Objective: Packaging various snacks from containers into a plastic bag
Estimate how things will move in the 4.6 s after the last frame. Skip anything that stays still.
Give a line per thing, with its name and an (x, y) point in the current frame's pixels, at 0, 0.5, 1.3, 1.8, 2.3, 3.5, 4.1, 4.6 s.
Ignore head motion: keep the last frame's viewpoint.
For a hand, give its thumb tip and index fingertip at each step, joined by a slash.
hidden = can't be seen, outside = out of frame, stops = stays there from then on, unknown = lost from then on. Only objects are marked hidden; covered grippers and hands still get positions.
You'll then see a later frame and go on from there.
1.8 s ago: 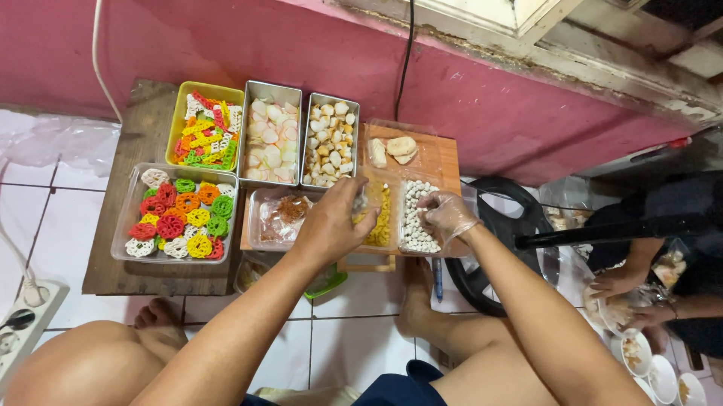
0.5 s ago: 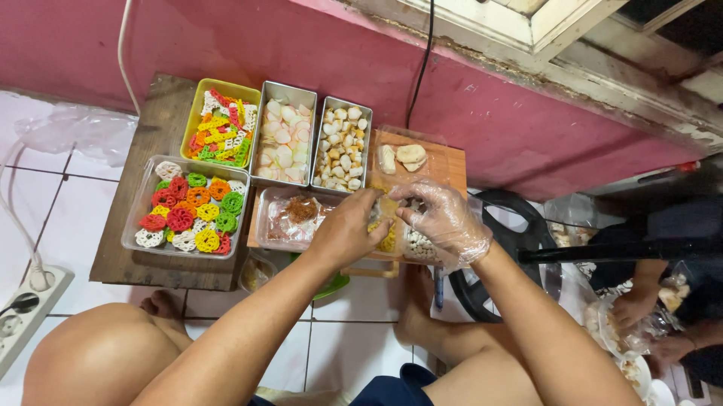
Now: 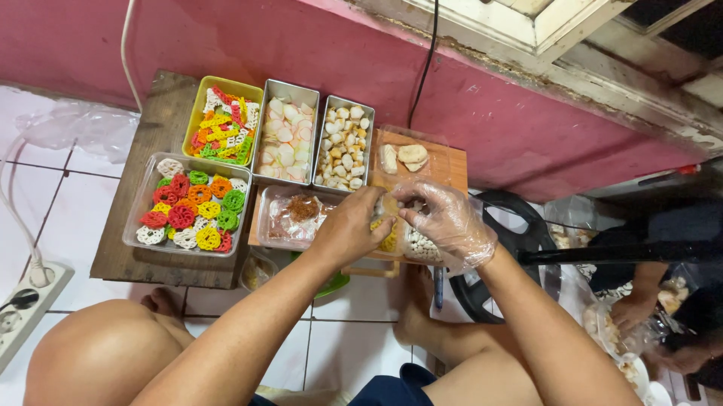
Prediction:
small clear plastic bag of white snack balls: (386, 210) (389, 207) (387, 206) (390, 194) (405, 172) (381, 201) (384, 206) (379, 209)
left hand: (389, 224)/(386, 192) (392, 225)/(389, 194) (395, 219)/(391, 188) (394, 214)/(388, 170) (401, 218)/(382, 165) (396, 215)/(388, 181) (394, 224)/(385, 197) (391, 228)/(384, 199)
right hand: (397, 211)/(393, 196) (402, 203)/(403, 187) (404, 202)/(404, 190) (401, 189)/(398, 184) (425, 175)/(427, 168) (434, 184)/(433, 182) (411, 237)/(414, 224) (417, 230)/(419, 225)

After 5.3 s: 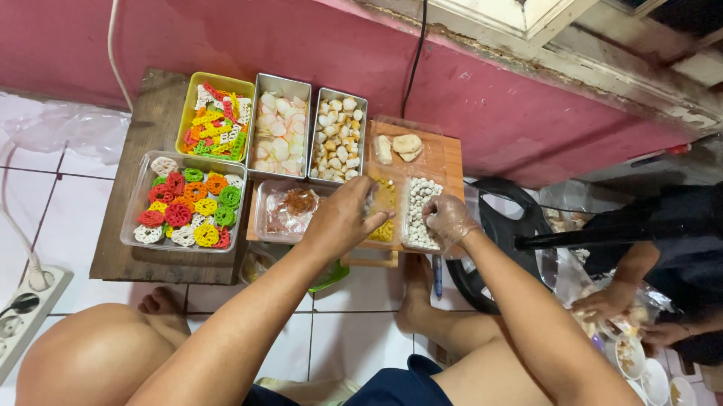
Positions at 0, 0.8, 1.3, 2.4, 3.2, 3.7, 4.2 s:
right hand: (423, 224)/(423, 219) (386, 189)/(392, 181) (392, 183)/(393, 181) (414, 219)/(414, 213) (390, 208)/(390, 195) (392, 204)/(387, 192) (395, 203)/(388, 185)

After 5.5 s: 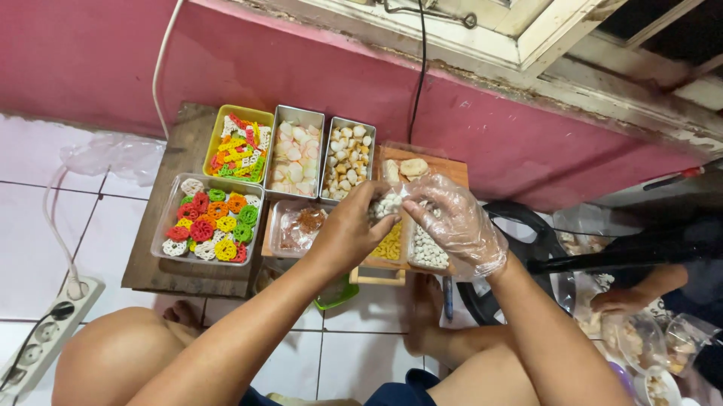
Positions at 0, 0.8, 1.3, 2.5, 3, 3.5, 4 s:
small clear plastic bag of white snack balls: (387, 204) (390, 209) (398, 208) (384, 219) (340, 221) hidden hidden
left hand: (394, 219)/(389, 191) (394, 223)/(388, 197) (401, 227)/(394, 203) (368, 214)/(366, 211) (324, 217)/(313, 215) (268, 211)/(239, 203) (250, 220)/(220, 214)
right hand: (404, 203)/(400, 196) (418, 208)/(409, 201) (430, 208)/(425, 201) (400, 208)/(410, 185) (359, 214)/(360, 216) (293, 274)/(311, 281) (259, 294)/(267, 303)

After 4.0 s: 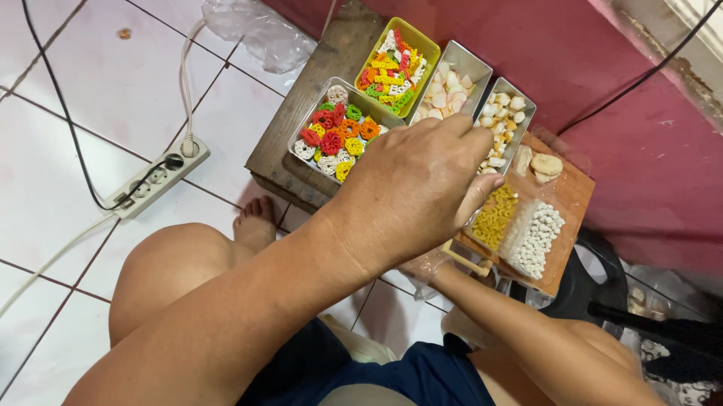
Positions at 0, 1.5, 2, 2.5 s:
small clear plastic bag of white snack balls: hidden (593, 223) (619, 227) (635, 237)
left hand: (500, 180)/(472, 160) (575, 179)/(545, 163) (600, 209)/(591, 160) (629, 218)/(629, 199)
right hand: (381, 234)/(384, 245) (638, 251)/(637, 240) (702, 263)/(678, 256) outside/(702, 258)

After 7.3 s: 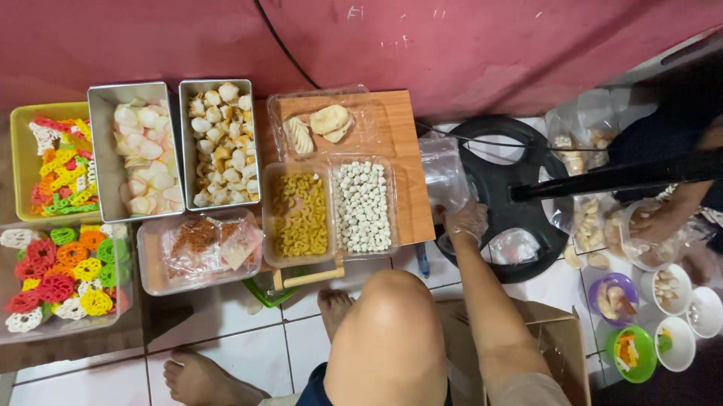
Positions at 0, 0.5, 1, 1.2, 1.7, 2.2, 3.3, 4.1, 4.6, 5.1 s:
clear zip-lock plastic bag: (444, 177) (448, 175) (387, 122) (221, 247) (74, 371) (71, 382) outside outside outside outside
right hand: (449, 212)/(469, 202) (480, 195)/(483, 188) (435, 180)/(449, 174) (297, 287)/(309, 276) (191, 384)/(180, 385) (198, 383)/(182, 385) (202, 386)/(196, 360) outside/(171, 405) outside (95, 305)/(84, 286)

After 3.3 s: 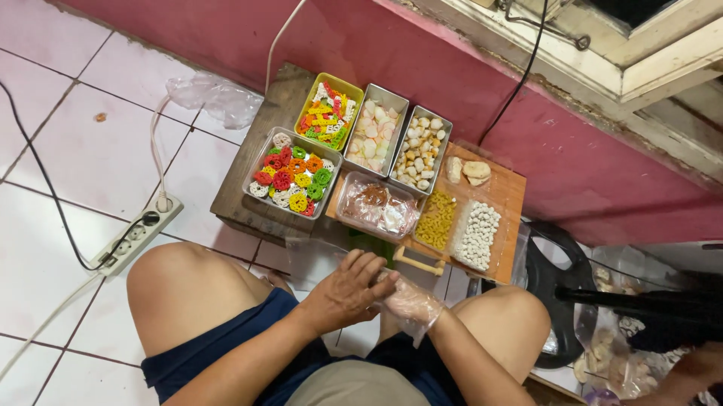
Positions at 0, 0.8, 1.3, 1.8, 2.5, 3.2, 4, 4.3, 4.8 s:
clear zip-lock plastic bag: (322, 263) (326, 257) (315, 251) (213, 175) (238, 160) (243, 159) (254, 163) stops
left hand: (374, 303)/(397, 277) (374, 307)/(388, 258) (337, 278)/(324, 222) (236, 198)/(178, 148) (253, 188)/(208, 138) (258, 192)/(215, 140) (260, 196)/(223, 139) (257, 196)/(224, 144) (261, 194)/(228, 143)
right hand: (381, 272)/(371, 259) (365, 280)/(353, 275) (356, 251)/(345, 241) (325, 194)/(327, 180) (298, 186)/(295, 154) (300, 188)/(299, 167) (263, 137)/(270, 131) (270, 134)/(266, 130) (335, 138)/(323, 122)

